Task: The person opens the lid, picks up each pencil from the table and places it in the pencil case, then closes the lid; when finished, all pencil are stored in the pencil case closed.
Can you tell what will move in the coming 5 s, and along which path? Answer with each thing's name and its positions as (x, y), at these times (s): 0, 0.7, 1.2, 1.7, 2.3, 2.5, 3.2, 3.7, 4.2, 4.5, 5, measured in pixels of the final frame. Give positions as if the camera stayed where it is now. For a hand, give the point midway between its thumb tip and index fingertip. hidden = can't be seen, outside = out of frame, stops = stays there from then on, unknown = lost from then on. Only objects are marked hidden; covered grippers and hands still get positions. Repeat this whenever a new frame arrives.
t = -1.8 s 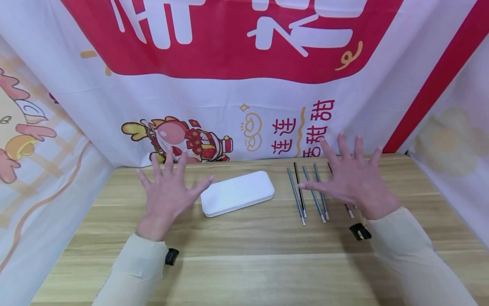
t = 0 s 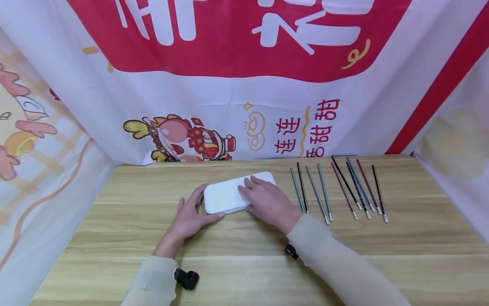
white hinged pencil case: (239, 193) (239, 192) (240, 192) (240, 193) (240, 192) (240, 192) (240, 192) (240, 192) (240, 189) (238, 184) (238, 181)
right hand: (238, 196) (237, 196) (237, 194) (237, 198) (234, 203) (235, 202) (254, 191) (261, 187) (265, 165) (263, 156) (259, 155)

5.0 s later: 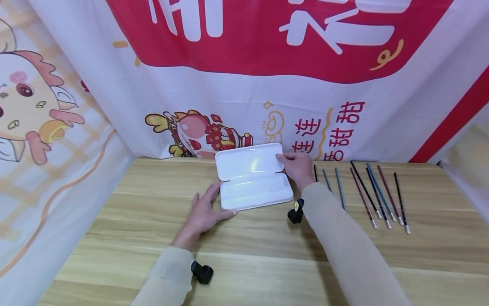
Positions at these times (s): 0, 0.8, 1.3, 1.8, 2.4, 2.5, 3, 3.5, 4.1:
black pencil: (401, 202) (401, 202) (401, 202) (401, 202) (401, 202) (401, 202) (411, 204) (418, 204) (418, 204)
right hand: (275, 155) (277, 158) (303, 167) (359, 193) (406, 218) (408, 220) (404, 222) stops

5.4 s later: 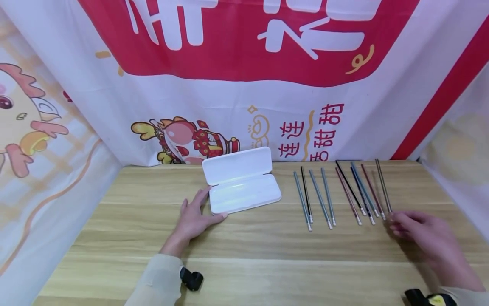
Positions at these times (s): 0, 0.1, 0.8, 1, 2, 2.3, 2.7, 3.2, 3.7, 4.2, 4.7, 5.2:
black pencil: (384, 189) (379, 186) (331, 184) (320, 186) (255, 186) (245, 187) (242, 192) stops
right hand: (383, 212) (381, 211) (353, 204) (346, 196) (282, 176) (271, 177) (265, 181) (264, 183) (264, 185) (265, 186) (267, 178) (298, 171)

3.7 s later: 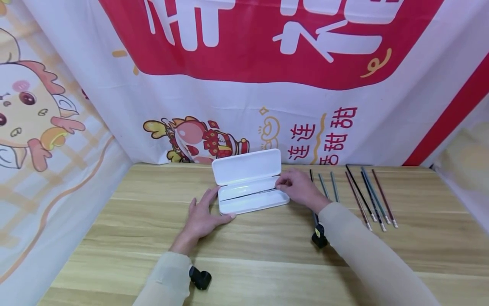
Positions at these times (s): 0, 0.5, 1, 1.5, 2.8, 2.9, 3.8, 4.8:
right hand: (273, 187) (273, 188) (276, 180) (309, 174) (389, 206) (389, 208) (386, 216) (390, 212)

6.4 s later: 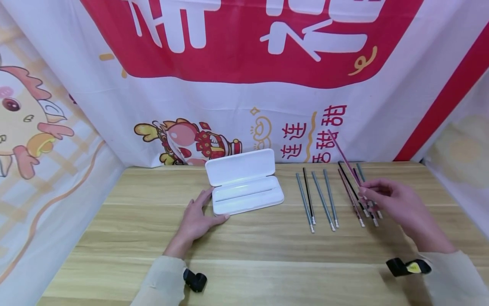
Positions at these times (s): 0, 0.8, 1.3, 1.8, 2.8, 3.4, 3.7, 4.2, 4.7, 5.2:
red pencil: (346, 160) (274, 166) (251, 185) (245, 192) stops
right hand: (355, 186) (298, 175) (272, 179) (265, 183) (264, 186) (285, 172) (307, 171) (345, 191) (372, 203) (377, 210)

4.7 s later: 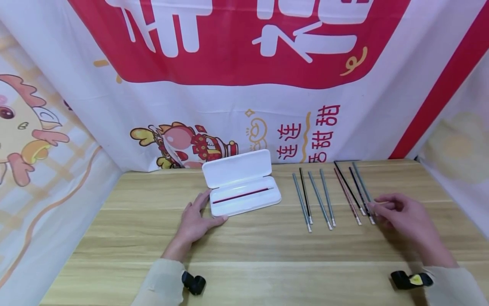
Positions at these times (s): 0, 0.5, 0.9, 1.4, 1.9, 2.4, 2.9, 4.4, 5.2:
teal pencil: (365, 188) (365, 188) (365, 188) (363, 187) (365, 185) (371, 184) (360, 184) (347, 179) (299, 180)
right hand: (368, 201) (373, 208) (373, 211) (373, 211) (375, 209) (380, 205) (385, 204) (375, 194) (331, 183)

